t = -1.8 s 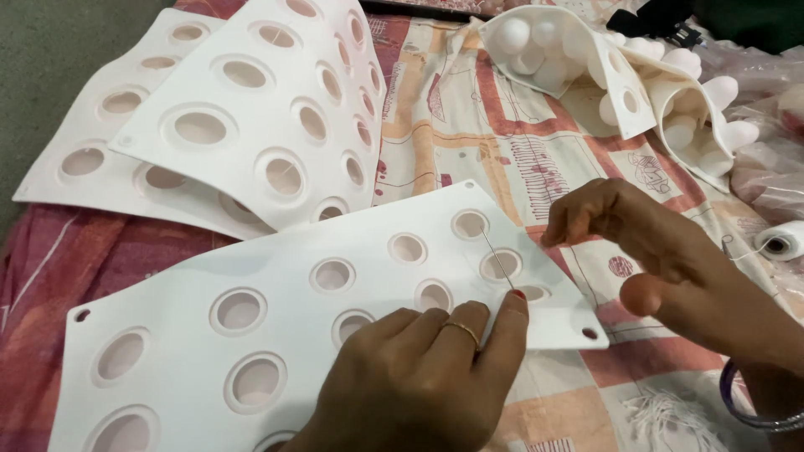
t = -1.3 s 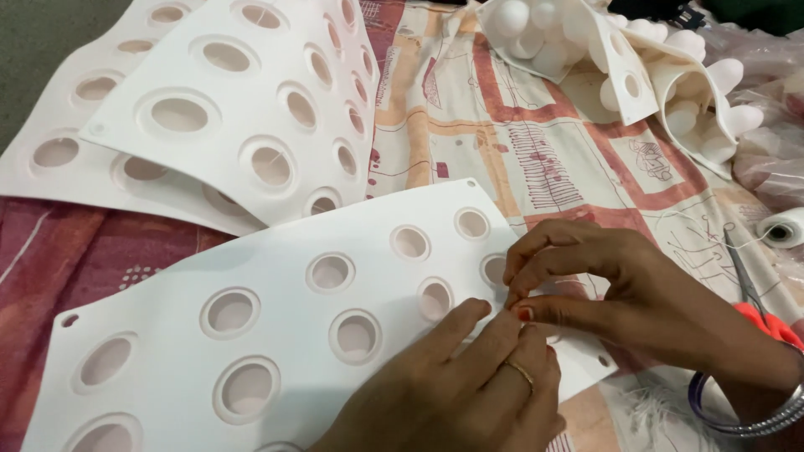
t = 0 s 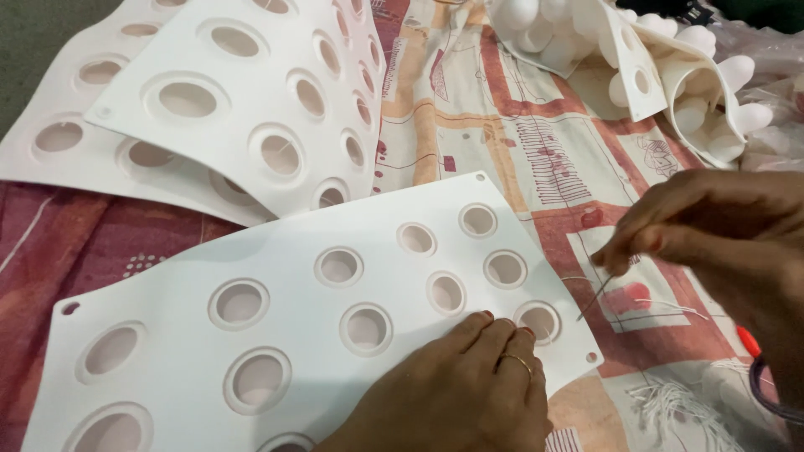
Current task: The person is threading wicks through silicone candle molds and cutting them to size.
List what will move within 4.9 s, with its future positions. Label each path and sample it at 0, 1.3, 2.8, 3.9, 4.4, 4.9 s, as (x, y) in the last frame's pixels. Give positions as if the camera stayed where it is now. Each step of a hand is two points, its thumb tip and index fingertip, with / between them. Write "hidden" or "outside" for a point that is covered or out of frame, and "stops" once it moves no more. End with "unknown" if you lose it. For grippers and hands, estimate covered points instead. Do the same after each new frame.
long metal needle: (598, 294) (563, 280) (431, 321) (445, 403) (494, 387) (453, 424)
bunch of cut white wicks: (672, 408) (672, 408) (672, 408) (601, 317) (550, 334) (606, 325)
left hand: (522, 399)/(506, 368) (545, 308)/(552, 281) (428, 215)/(466, 226) (493, 297)/(503, 294) (547, 361)/(528, 348) (507, 318)/(501, 322)
right hand: (629, 251)/(618, 251) (595, 260)/(594, 272) (663, 298)/(654, 276) (611, 323)/(603, 313) (560, 353)/(559, 339) (621, 330)/(626, 316)

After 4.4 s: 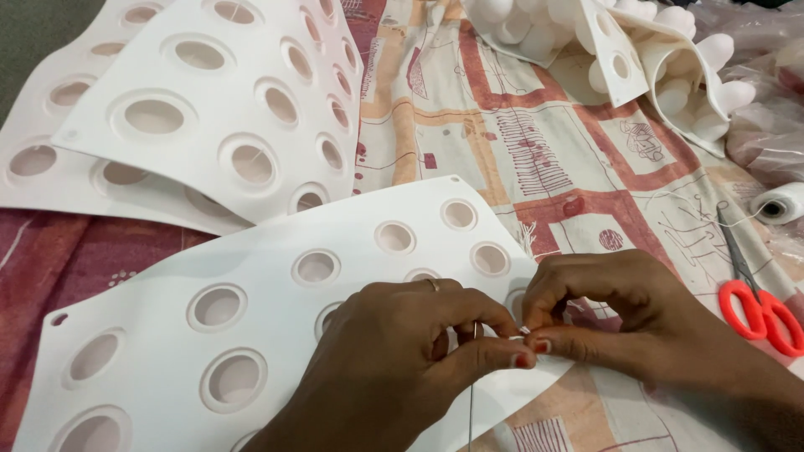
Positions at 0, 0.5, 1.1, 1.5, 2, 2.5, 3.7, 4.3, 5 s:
long metal needle: (472, 383) (434, 420) (425, 442) (425, 450) hidden hidden (441, 306) (423, 319) (420, 321)
bunch of cut white wicks: (530, 329) (585, 317) (565, 270) hidden hidden hidden hidden hidden hidden
short white wick: hidden (538, 314) (495, 333) (478, 321) (504, 311) (511, 303) (504, 320) (500, 326) (502, 329)
left hand: (519, 355)/(505, 344) (481, 316)/(477, 320) (457, 300)/(457, 322) (463, 308)/(462, 323) (457, 262)/(440, 225) (428, 270)/(464, 275) (460, 306)/(463, 284) (460, 314)/(454, 290) (459, 317)/(455, 292)
right hand: (540, 347)/(539, 333) (599, 322)/(603, 308) (587, 239)/(584, 205) (498, 348)/(489, 276) (508, 274)/(490, 253) (516, 264)/(507, 276) (514, 300)/(512, 261) (511, 305)/(509, 254) (512, 306)/(510, 257)

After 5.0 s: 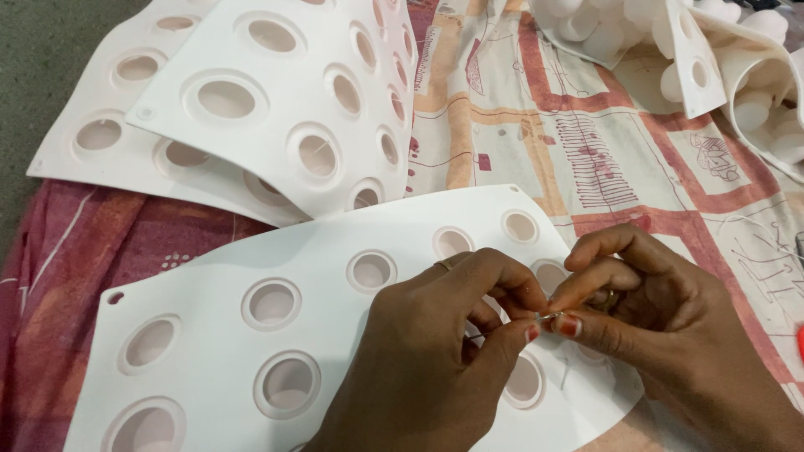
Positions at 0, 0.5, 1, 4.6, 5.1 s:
white silicone mold: (333, 336) (333, 336) (333, 336) (312, 326) (312, 330)
long metal needle: (490, 331) (490, 332) (492, 331) hidden (556, 325)
short white wick: (560, 344) (562, 345) (563, 346) hidden (564, 370)
left hand: (535, 332)/(531, 304) (534, 332)/(530, 304) (533, 331)/(529, 303) (473, 267)/(463, 273) (477, 272)/(467, 278)

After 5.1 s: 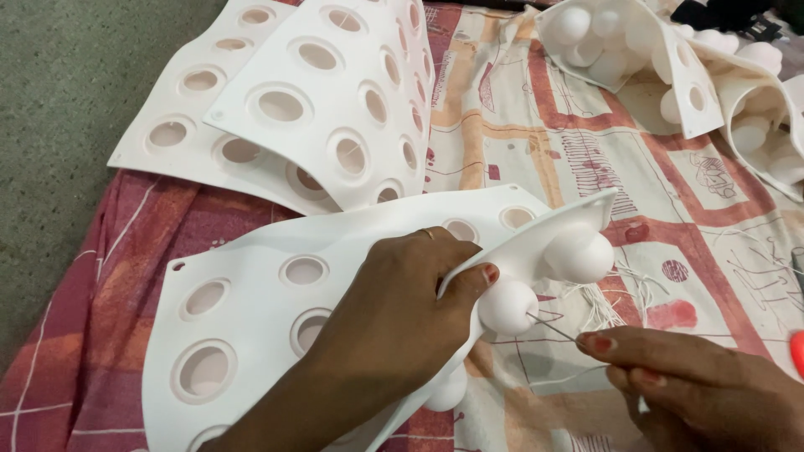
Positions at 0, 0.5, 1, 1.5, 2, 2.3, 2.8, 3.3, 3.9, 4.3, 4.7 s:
white silicone mold: (337, 314) (336, 311) (341, 311) (343, 312) (343, 312) (365, 320) (367, 320) stops
long metal needle: (560, 333) (542, 329) (485, 305) (521, 334) (538, 342) (547, 345) (607, 336) (651, 315) (647, 316) (647, 300) (625, 271)
short white wick: (568, 377) (544, 348) (525, 359) hidden hidden hidden (537, 336) (545, 348) (543, 339) (533, 352) (533, 357)
left hand: (487, 267)/(477, 274) (508, 241)/(495, 303) (493, 320)/(503, 302) (510, 324)/(512, 324) (561, 363)/(570, 339) (534, 412)/(564, 288) (526, 408)/(549, 320) (527, 396)/(537, 355) (519, 348)/(520, 348) (524, 339)/(525, 326) (520, 291)/(519, 285)
right hand: (641, 384)/(617, 358) (583, 365)/(600, 350) (574, 387)/(581, 365) (630, 402)/(670, 374) (560, 375)/(558, 346) (578, 362)/(565, 330) (642, 345)/(623, 325) (687, 312)/(676, 298) (678, 318)/(668, 298) (685, 270)/(677, 267) (604, 273)/(602, 276)

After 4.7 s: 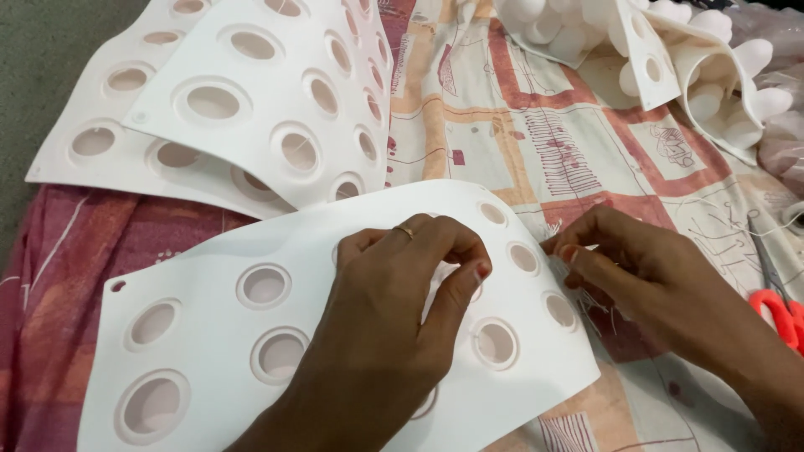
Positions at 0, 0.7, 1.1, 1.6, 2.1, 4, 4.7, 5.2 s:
white silicone mold: (327, 320) (346, 305) (346, 303) (338, 305) (335, 309) (305, 294) (254, 293) (254, 293)
long metal needle: (587, 247) (546, 197) (557, 201) (570, 205) (564, 205) (592, 207) (534, 220) (453, 177)
bunch of cut white wicks: (584, 282) (584, 282) (584, 282) (584, 282) (593, 261) (601, 259) (599, 277) (590, 293)
left hand: (477, 275)/(476, 269) (539, 367)/(519, 270) (521, 328)/(515, 278) (560, 311)/(553, 295) (562, 277)/(558, 271) (300, 265)/(294, 206) (517, 221)/(534, 212) (435, 194)/(451, 209)
right hand: (569, 251)/(569, 254) (569, 220)/(565, 200) (586, 221)/(576, 208) (599, 217)/(589, 205) (598, 217)/(587, 205) (601, 181)/(593, 177) (576, 246)/(555, 215) (575, 257)/(566, 250)

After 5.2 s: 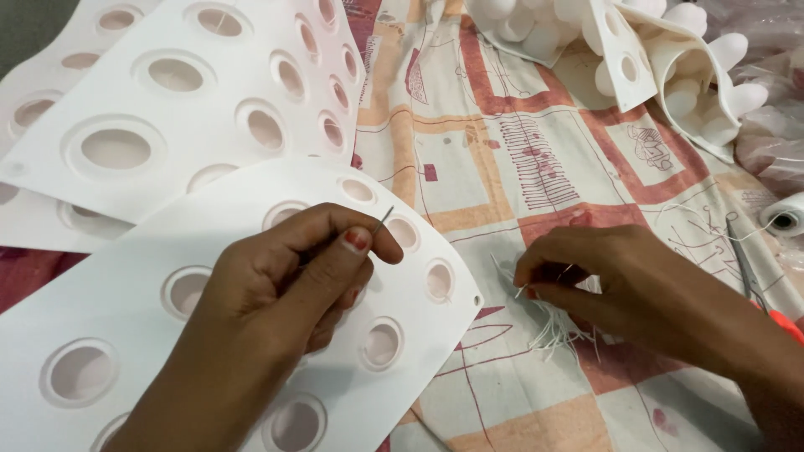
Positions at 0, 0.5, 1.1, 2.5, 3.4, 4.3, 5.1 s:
long metal needle: (382, 222) (412, 326) (405, 333) (402, 330) (417, 338) (416, 347) (413, 350)
bunch of cut white wicks: (555, 324) (540, 362) (586, 333) hidden hidden hidden hidden
short white wick: hidden hidden hidden (507, 333) (463, 332) (472, 331) (470, 335)
left hand: (359, 245)/(382, 258) (448, 392)/(429, 344) (425, 360)/(426, 355) (400, 339)/(412, 349) (401, 356)/(415, 359) (401, 362)/(396, 377) (408, 362)/(400, 370)
right hand: (535, 291)/(526, 281) (539, 341)/(530, 332) (565, 303)/(555, 288) (521, 327)/(511, 323) (484, 320)/(463, 325) (477, 311)/(456, 325) (476, 309)/(457, 327)

